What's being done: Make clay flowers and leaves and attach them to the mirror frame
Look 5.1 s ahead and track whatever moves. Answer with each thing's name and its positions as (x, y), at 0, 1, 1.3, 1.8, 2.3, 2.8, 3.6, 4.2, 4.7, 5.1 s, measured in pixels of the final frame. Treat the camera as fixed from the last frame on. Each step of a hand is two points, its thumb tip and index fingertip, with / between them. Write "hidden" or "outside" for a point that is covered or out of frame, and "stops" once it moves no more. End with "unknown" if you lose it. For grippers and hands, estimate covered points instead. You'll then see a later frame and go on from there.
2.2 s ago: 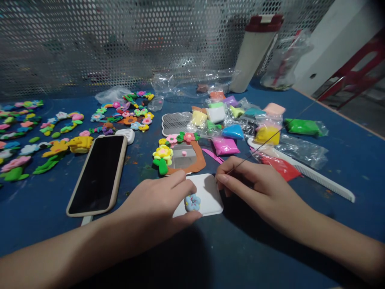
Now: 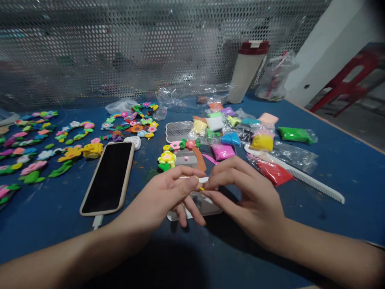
small bit of yellow clay: (202, 189) (199, 187) (203, 188) (204, 190) (204, 184) (211, 177) (217, 171) (215, 173) (214, 174) (212, 173)
left hand: (205, 177)/(209, 178) (202, 185)/(200, 188) (205, 188)/(201, 190) (207, 192)/(199, 193) (199, 192)/(197, 194) (198, 182)/(194, 190) (201, 184)/(197, 195) (203, 186)/(197, 192) (200, 188)/(196, 189) (201, 192)/(199, 192)
right hand: (209, 189)/(207, 192) (204, 195)/(212, 192) (205, 190)/(209, 192) (202, 193)/(210, 196) (204, 187)/(209, 192) (208, 179)/(215, 181) (214, 166)/(216, 178) (227, 203)/(231, 199) (214, 171)/(215, 182) (213, 177)/(212, 177)

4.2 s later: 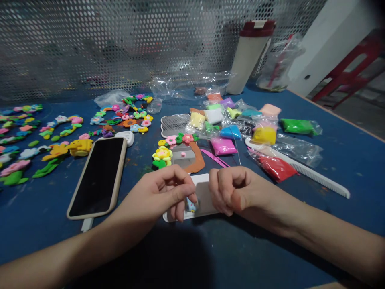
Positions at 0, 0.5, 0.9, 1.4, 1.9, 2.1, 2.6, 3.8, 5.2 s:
small bit of yellow clay: (215, 172) (214, 173) (211, 172) (194, 185) (178, 175) (179, 171) (181, 168) hidden hidden
left hand: (201, 187)/(194, 193) (198, 188)/(193, 190) (199, 193)/(196, 192) (199, 184)/(191, 162) (194, 177)/(183, 161) (190, 175)/(178, 160) (191, 178)/(181, 163) (189, 174)/(188, 180) (189, 173)/(186, 185)
right hand: (229, 210)/(233, 204) (213, 170)/(215, 182) (213, 177)/(210, 176) (202, 215)/(187, 178) (199, 227)/(177, 179) (200, 230)/(181, 177) (203, 223)/(183, 170) (209, 201)/(212, 199) (209, 179)/(208, 181)

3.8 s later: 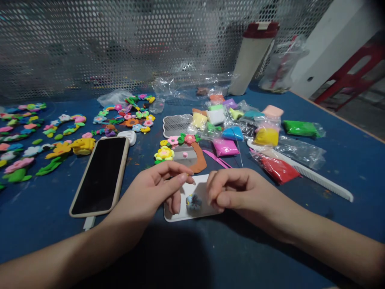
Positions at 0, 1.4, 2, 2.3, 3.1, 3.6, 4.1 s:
left hand: (191, 174)/(190, 180) (191, 173)/(188, 185) (197, 183)/(195, 188) (188, 174)/(195, 171) (184, 190)/(186, 203) (200, 225)/(195, 185) (207, 220)/(189, 191)
right hand: (212, 202)/(215, 200) (212, 179)/(211, 181) (224, 162)/(233, 193) (219, 165)/(218, 186) (213, 184)/(222, 188) (222, 159)/(227, 191) (218, 164)/(218, 188)

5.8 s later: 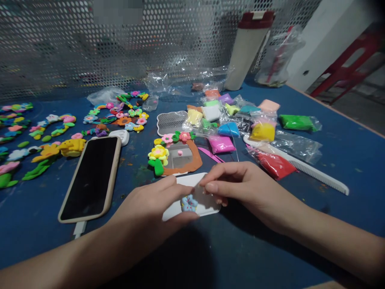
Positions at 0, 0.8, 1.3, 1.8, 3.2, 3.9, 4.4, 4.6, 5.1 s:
blue clay flower: (189, 204) (196, 211) (204, 219) (201, 215) (185, 217) stops
left hand: (188, 210)/(194, 196) (199, 217)/(190, 209) (211, 229)/(198, 219) (207, 220)/(194, 214) (191, 221)/(185, 216) stops
right hand: (204, 188)/(203, 190) (202, 194)/(204, 195) (207, 163)/(197, 182) (212, 191)/(188, 159) (217, 197)/(216, 195) (217, 189)/(217, 194) (211, 189)/(209, 195) (198, 189)/(196, 194) (202, 188)/(190, 186)

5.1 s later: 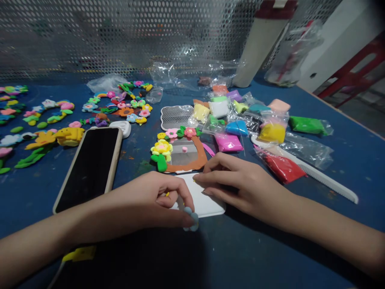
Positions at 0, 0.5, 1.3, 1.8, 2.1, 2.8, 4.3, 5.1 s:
blue clay flower: (191, 219) (191, 220) (193, 203) (192, 203) (192, 201) stops
left hand: (197, 226)/(187, 217) (198, 224)/(188, 217) (198, 208)/(187, 200) (197, 206)/(185, 201) (195, 201)/(184, 198) (197, 201)/(187, 195) (197, 200)/(188, 197) (193, 204)/(189, 189)
right hand: (208, 188)/(196, 185) (209, 196)/(191, 187) (211, 182)/(194, 177) (209, 190)/(193, 184) (209, 185)/(193, 184) (206, 187)/(193, 186) (219, 166)/(205, 160) (245, 155)/(253, 162)

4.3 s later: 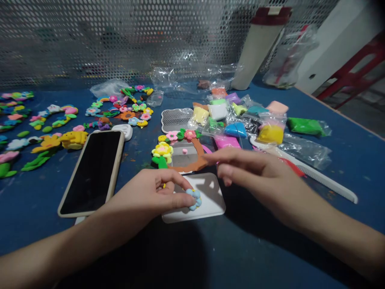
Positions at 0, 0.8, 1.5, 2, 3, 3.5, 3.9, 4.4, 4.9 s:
blue clay flower: (193, 198) (193, 200) (192, 200) (192, 201) (197, 205) stops
thin metal needle tool: (242, 143) (242, 150) (267, 131) (264, 143) (270, 141) (259, 157) (262, 165) (265, 168) (267, 174)
left hand: (197, 200)/(188, 197) (193, 204)/(189, 190) (197, 218)/(183, 190) (197, 209)/(185, 192) (199, 214)/(192, 193) (162, 177)/(175, 172) (180, 184)/(181, 191) (175, 200)/(190, 195) (180, 191)/(186, 188)
right hand: (218, 167)/(204, 161) (244, 156)/(252, 163) (206, 178)/(203, 185) (207, 187)/(203, 194) (230, 163)/(230, 168) (261, 149)/(273, 162) (256, 152)/(273, 163) (257, 150)/(261, 157) (259, 119)/(250, 116)

